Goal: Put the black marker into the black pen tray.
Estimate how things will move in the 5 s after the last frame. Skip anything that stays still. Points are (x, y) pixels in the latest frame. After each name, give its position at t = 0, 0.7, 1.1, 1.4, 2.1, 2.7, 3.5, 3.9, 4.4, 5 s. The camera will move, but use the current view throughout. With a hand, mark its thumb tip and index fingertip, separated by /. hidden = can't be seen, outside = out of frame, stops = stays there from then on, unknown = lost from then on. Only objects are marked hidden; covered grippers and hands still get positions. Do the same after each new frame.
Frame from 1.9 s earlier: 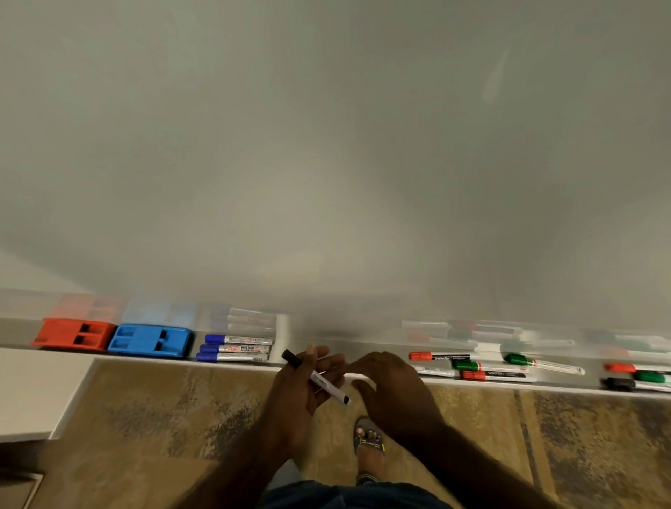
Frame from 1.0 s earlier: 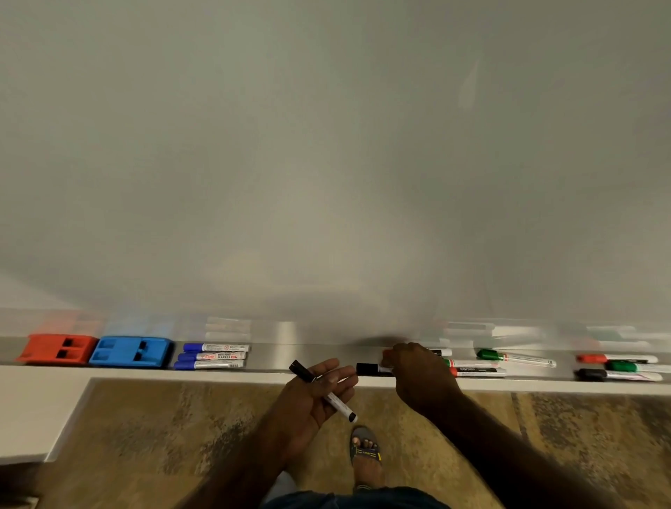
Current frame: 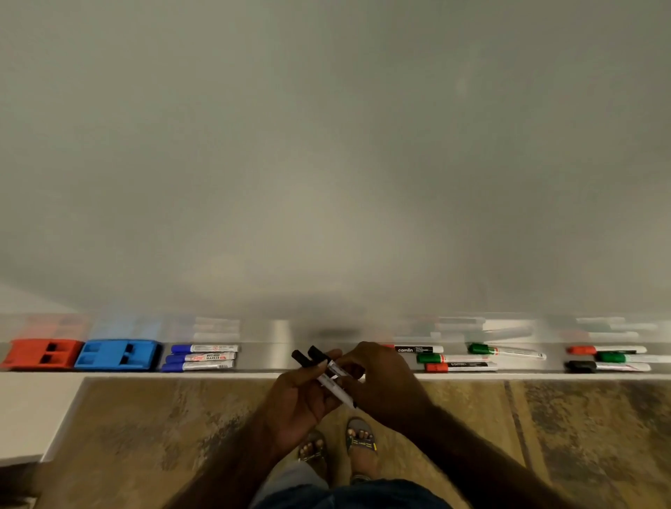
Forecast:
black-capped marker: (324, 379) (317, 385) (356, 382) (407, 381) (486, 393) (473, 377) (420, 391) (341, 393) (269, 378) (271, 367)
black-capped marker: (333, 368) (327, 377) (369, 374) (426, 376) (511, 388) (495, 371) (431, 381) (346, 383) (269, 369) (269, 358)
black-capped marker: (607, 366) (607, 366) (607, 366) (607, 366) (607, 366) (595, 364) (438, 371) (355, 371) (290, 358) (288, 348)
left hand: (326, 367)/(342, 359) (325, 371)/(341, 361) (367, 368)/(379, 360) (417, 369)/(429, 360) (493, 377)/(501, 365) (481, 361)/(487, 351) (433, 367)/(437, 362) (349, 366)/(360, 364) (274, 354)/(294, 344) (227, 357)/(235, 347)
right hand: (335, 371)/(335, 369) (346, 378)/(346, 365) (396, 380)/(391, 360) (483, 383)/(477, 371) (646, 384)/(609, 361) (614, 369)/(587, 351) (444, 373)/(438, 367) (362, 381)/(365, 367) (295, 375)/(299, 361) (293, 360)/(300, 346)

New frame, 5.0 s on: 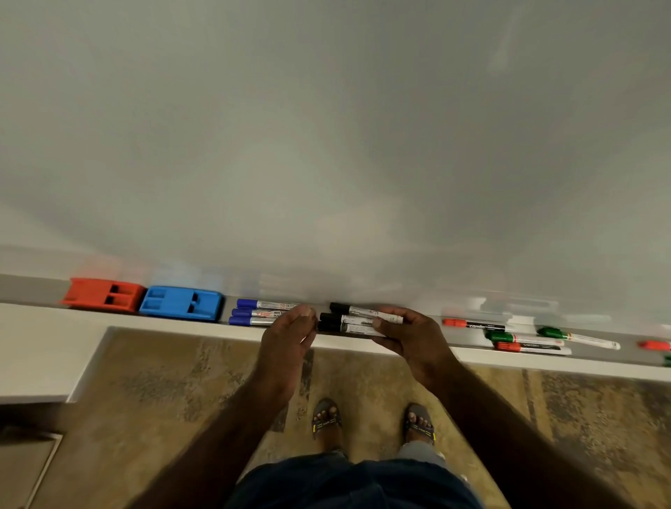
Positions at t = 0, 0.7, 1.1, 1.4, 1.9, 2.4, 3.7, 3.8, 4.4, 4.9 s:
black-capped marker: (351, 330) (351, 329) (349, 329) (349, 328) (346, 326) (344, 325) (346, 325) (346, 325) (336, 326) (348, 328)
black-capped marker: (352, 320) (353, 321) (353, 320) (352, 320) (348, 318) (346, 318) (347, 317) (347, 317) (336, 318) (350, 319)
black-capped marker: (366, 313) (356, 313) (355, 313) (355, 312) (351, 312) (348, 310) (348, 309) (348, 309) (337, 309) (351, 311)
left hand: (308, 315)/(312, 306) (333, 311)/(326, 298) (326, 312)/(320, 297) (323, 316)/(326, 303) (320, 315)/(325, 306) (320, 311)/(327, 311) (237, 294)/(248, 304) (236, 295)/(248, 303) (253, 290)/(258, 286) (320, 304)/(322, 319)
right hand: (376, 324)/(377, 312) (363, 327)/(374, 312) (373, 328)/(379, 310) (387, 331)/(382, 325) (380, 329)/(380, 313) (379, 326)/(382, 312) (270, 329)/(295, 299) (271, 330)/(293, 300) (338, 316)/(340, 298) (385, 325)/(385, 311)

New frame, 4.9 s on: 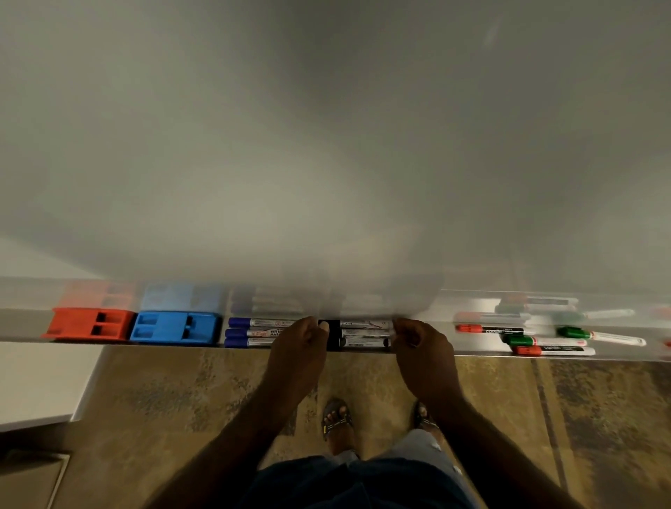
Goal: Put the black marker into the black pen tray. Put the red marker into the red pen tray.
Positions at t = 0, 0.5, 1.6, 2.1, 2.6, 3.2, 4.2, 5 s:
black-capped marker: (356, 342) (349, 342) (340, 341) stops
black-capped marker: (358, 333) (351, 333) (341, 332) stops
black-capped marker: (359, 324) (352, 324) (342, 323) stops
red marker with black label: (491, 330) (491, 330) (491, 330) (488, 332) (483, 334) (482, 372) (493, 384) (498, 384)
left hand: (326, 322)/(328, 339) (329, 323)/(331, 330) (434, 333)/(439, 340) (493, 352)/(497, 360) (482, 363)/(487, 364) (491, 356)/(499, 357) (509, 365)/(520, 370) (516, 365)/(525, 370)
right hand: (396, 338)/(395, 323) (384, 335)/(383, 323) (521, 348)/(511, 333) (518, 357)/(505, 345) (513, 353)/(501, 343) (531, 394)/(517, 384) (572, 369)/(562, 345) (574, 367)/(568, 351)

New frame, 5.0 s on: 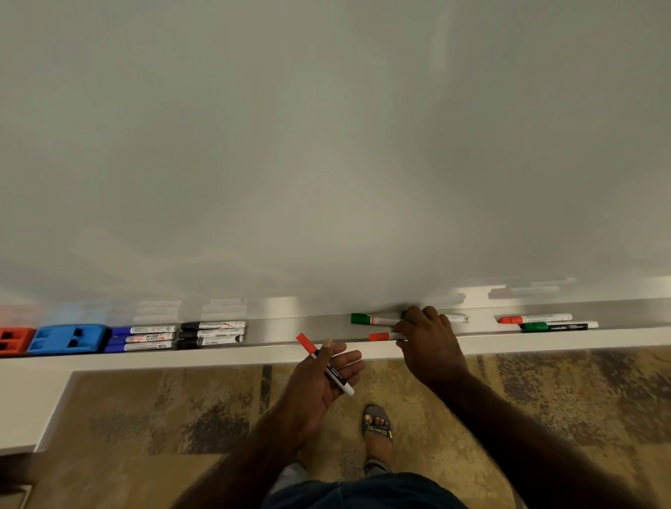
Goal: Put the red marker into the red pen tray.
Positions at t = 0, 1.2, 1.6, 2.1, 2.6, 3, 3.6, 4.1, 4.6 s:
red marker with black label: (326, 364) (349, 368) (375, 361) (390, 362) (388, 363) (384, 363) (359, 363) (308, 367) (271, 358)
red marker with black label: (397, 336) (361, 359) (389, 363) (405, 366) (405, 366) (401, 367) (373, 365) (318, 366) (275, 351)
red-capped white marker: (535, 318) (535, 318) (535, 318) (535, 318) (517, 320) (497, 309) (384, 353) (326, 357) (286, 341)
left hand: (328, 345)/(346, 350) (363, 351)/(378, 353) (389, 352)/(403, 354) (405, 352)/(415, 353) (404, 354)/(414, 353) (400, 353)/(410, 349) (374, 353)/(385, 350) (321, 354)/(331, 346) (281, 345)/(289, 330)
right hand: (401, 345)/(398, 332) (360, 367)/(359, 356) (397, 363)/(392, 351) (531, 324)/(519, 313) (519, 326)/(515, 319) (512, 318)/(503, 305) (376, 341)/(375, 337) (334, 349)/(329, 332) (302, 354)/(307, 348)

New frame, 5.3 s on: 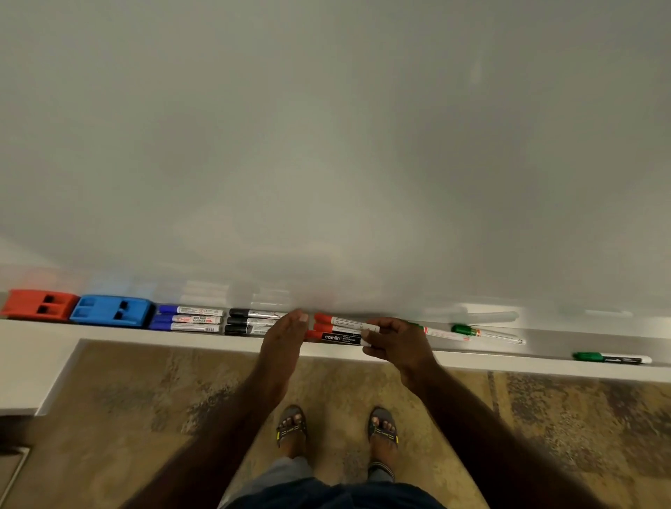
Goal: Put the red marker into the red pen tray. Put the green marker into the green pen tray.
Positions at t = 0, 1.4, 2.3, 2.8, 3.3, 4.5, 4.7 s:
green-capped white marker: (437, 333) (437, 333) (437, 333) (429, 331) (421, 338) (441, 369) (446, 368)
green-capped white marker: (489, 334) (489, 334) (489, 334) (489, 334) (489, 334) (483, 339) (476, 341)
left hand: (306, 316)/(320, 318) (308, 313)/(323, 315) (308, 307)/(321, 313) (354, 323)/(361, 323) (415, 349)/(418, 346) (444, 352)/(449, 353) (451, 350)/(453, 351)
right hand: (362, 333)/(367, 326) (371, 340)/(366, 333) (383, 336)/(381, 334) (444, 348)/(434, 336) (439, 352)/(430, 343) (500, 347)/(489, 334) (496, 350)/(486, 340)

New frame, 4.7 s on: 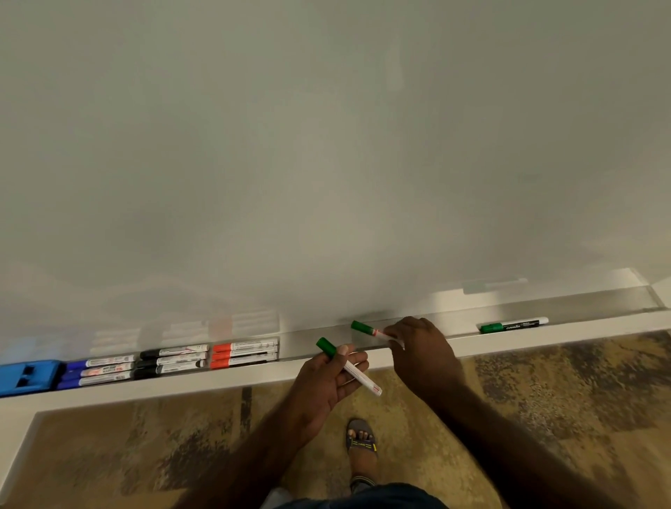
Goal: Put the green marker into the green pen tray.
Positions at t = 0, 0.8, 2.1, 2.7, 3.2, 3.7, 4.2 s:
green-capped white marker: (349, 367) (358, 373) (365, 372) (325, 381) (293, 366) (301, 354) (310, 349)
green-capped white marker: (380, 335) (366, 370) (370, 368) (329, 372) (307, 358) (316, 350) (326, 344)
green marker with black label: (514, 324) (514, 324) (423, 353) (338, 360) (316, 350) (324, 344) (327, 334)
left hand: (345, 350)/(354, 349) (357, 354)/(367, 352) (364, 353)/(372, 350) (325, 356)/(336, 360) (293, 340)/(306, 339) (290, 333)/(290, 330) (287, 328)/(294, 335)
right hand: (392, 340)/(384, 333) (446, 345)/(431, 330) (415, 347)/(412, 322) (335, 366)/(337, 359) (322, 359)/(323, 355) (324, 353)/(331, 343) (330, 342)/(336, 333)

